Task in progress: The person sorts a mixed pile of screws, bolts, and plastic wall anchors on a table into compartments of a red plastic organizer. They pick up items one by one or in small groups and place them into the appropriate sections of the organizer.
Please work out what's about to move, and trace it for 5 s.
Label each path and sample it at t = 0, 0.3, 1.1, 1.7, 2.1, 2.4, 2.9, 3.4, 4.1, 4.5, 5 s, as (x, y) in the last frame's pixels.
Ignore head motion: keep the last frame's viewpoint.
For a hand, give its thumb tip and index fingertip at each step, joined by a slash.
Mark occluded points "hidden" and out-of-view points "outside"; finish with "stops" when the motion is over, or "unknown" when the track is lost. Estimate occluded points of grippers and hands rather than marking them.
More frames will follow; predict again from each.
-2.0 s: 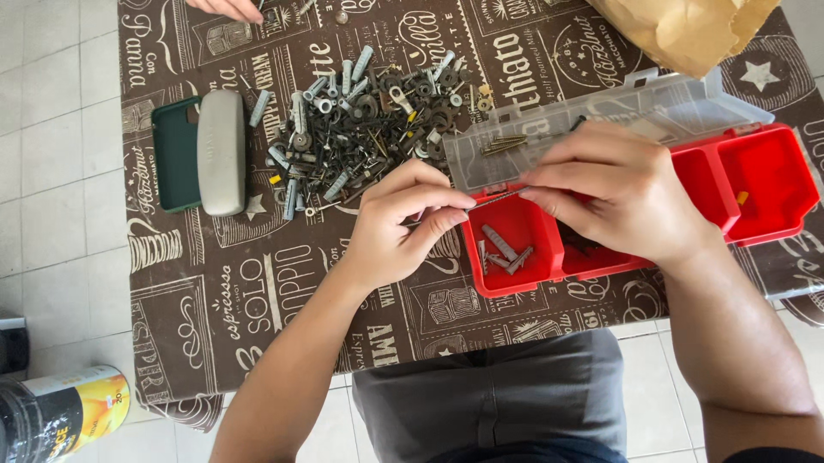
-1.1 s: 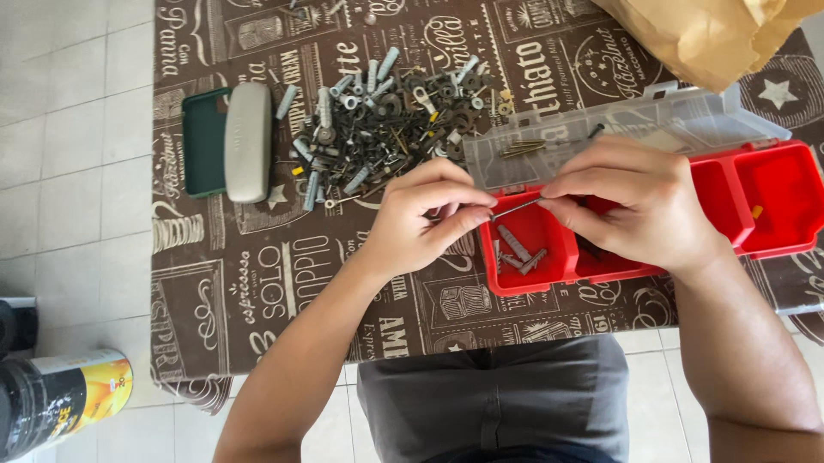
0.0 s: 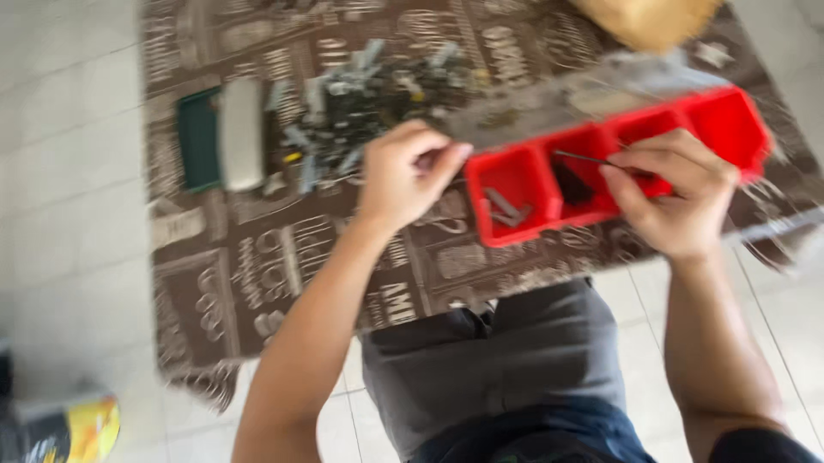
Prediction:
long dark nail: hidden hidden hidden hidden hidden hidden (504, 170) (543, 160) hidden hidden hidden
left hand: (468, 148)/(456, 159) (454, 144)/(439, 164) (432, 137)/(416, 147) (373, 109)/(360, 87) (382, 111)/(379, 111) (394, 106)/(392, 104) (481, 166)/(492, 162) (461, 146)/(469, 134) (406, 131)/(397, 106) (415, 136)/(397, 111) (396, 147)/(422, 118)
right hand: (606, 160)/(613, 159) (597, 169)/(605, 159) (563, 174)/(566, 167) (565, 184)/(558, 163) (565, 182)/(562, 164) (561, 181)/(562, 167) (510, 182)/(517, 162) (570, 166)/(569, 158) (578, 183)/(583, 171) (576, 187)/(583, 174) (585, 188)/(589, 177)

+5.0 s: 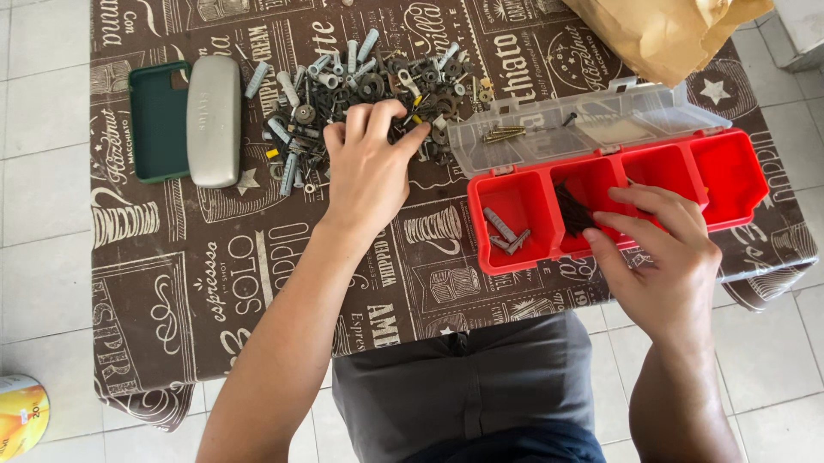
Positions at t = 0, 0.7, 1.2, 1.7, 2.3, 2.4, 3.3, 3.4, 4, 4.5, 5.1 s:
short dark screw: hidden hidden hidden (469, 184) (500, 237) (531, 239) (642, 217) stops
left hand: (391, 155)/(422, 128) (411, 138)/(425, 134) (428, 144)/(436, 133) (471, 193)/(476, 182) (497, 248)/(505, 233) (499, 242)/(506, 230) (442, 154)/(436, 161) (441, 152)/(434, 161) (441, 166)/(435, 142) (424, 159)/(437, 150) (505, 206)/(512, 204)
right hand: (592, 226)/(597, 215) (588, 228)/(596, 218) (581, 228)/(585, 221) (535, 254)/(540, 235) (518, 242)/(520, 239) (536, 240)/(539, 234) (670, 223)/(666, 222) (672, 225)/(665, 224) (657, 230)/(654, 228) (662, 229)/(656, 229) (516, 239)/(536, 202)

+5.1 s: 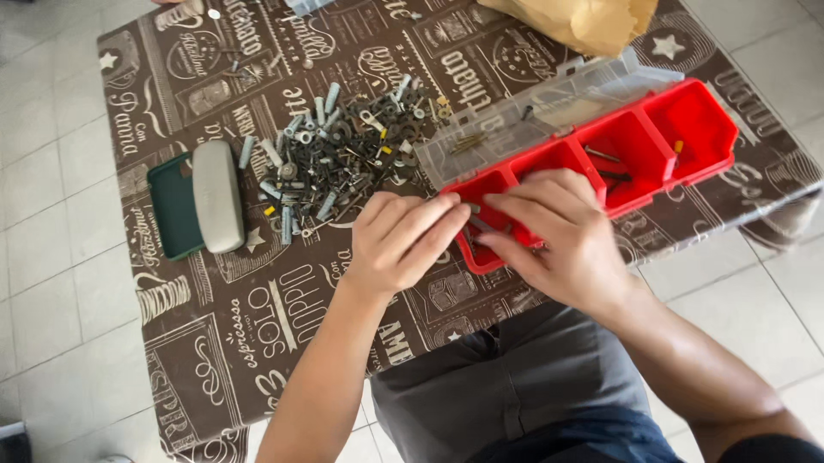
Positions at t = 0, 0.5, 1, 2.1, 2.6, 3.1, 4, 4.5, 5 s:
gray bolt with wide head: (469, 207) (471, 231) (570, 193) (617, 178) (608, 179) stops
thin dark nail: hidden hidden hidden hidden hidden hidden (371, 203) (388, 198) (436, 196)
left hand: (459, 211)/(463, 208) (478, 236)/(451, 227) (426, 176)/(412, 191) (368, 194)/(367, 178) (374, 192)/(372, 183) (378, 205)/(372, 206) (393, 212)/(381, 201) (389, 216)/(385, 216) (392, 201)/(400, 204)
right hand: (479, 237)/(488, 200) (480, 239)/(474, 227) (548, 203)/(557, 201) (615, 186)/(634, 180) (622, 183)/(629, 181) (629, 189)/(633, 186) (628, 190)/(631, 190) (603, 206)/(609, 210) (561, 220)/(566, 221)

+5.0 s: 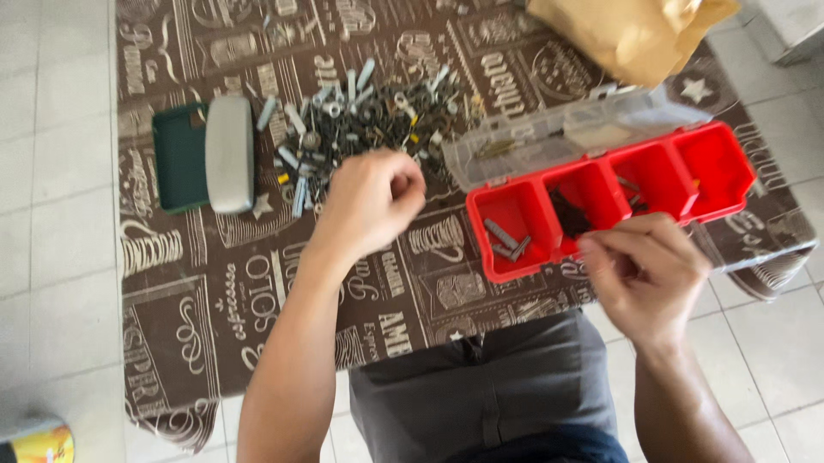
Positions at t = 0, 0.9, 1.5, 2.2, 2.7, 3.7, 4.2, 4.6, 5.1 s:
thin dark nail: (460, 192) (580, 204) hidden hidden hidden hidden hidden hidden hidden
small dark nail: hidden hidden hidden hidden (469, 183) (576, 206) hidden hidden hidden
left hand: (416, 189)/(424, 194) (481, 215)/(481, 208) (419, 177)/(412, 172) (417, 162)/(416, 157) (465, 187)/(469, 178) (399, 139)/(404, 143) (373, 150)/(362, 128) (380, 159)/(387, 153) (375, 162)/(386, 161)
right hand: (585, 235)/(590, 237) (591, 214)/(596, 207) (595, 207)/(600, 207) (591, 217)/(596, 217) (558, 219)/(557, 211) (576, 205)/(582, 202) (581, 206)/(582, 202) unknown

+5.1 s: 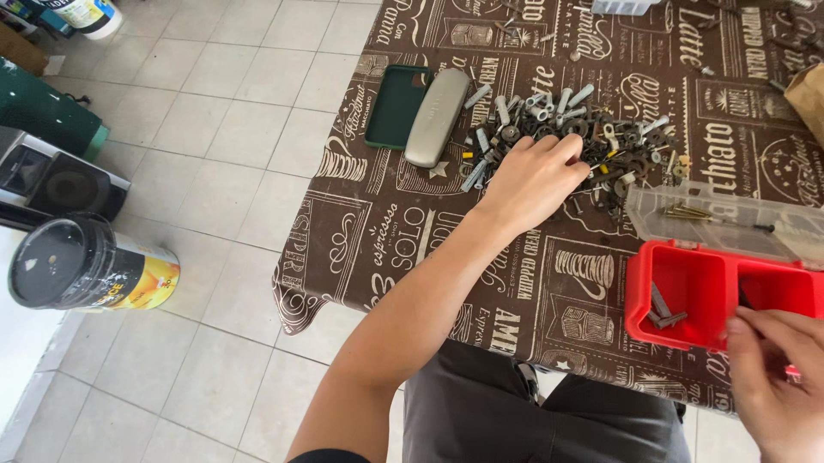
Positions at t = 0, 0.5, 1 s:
long dark nail: hidden (674, 264) (699, 288)
left hand: (558, 175)/(570, 179) (654, 262)/(641, 261) (671, 291)/(675, 283)
right hand: (739, 323)/(743, 310) (685, 306)/(709, 284) (729, 300)/(730, 293)

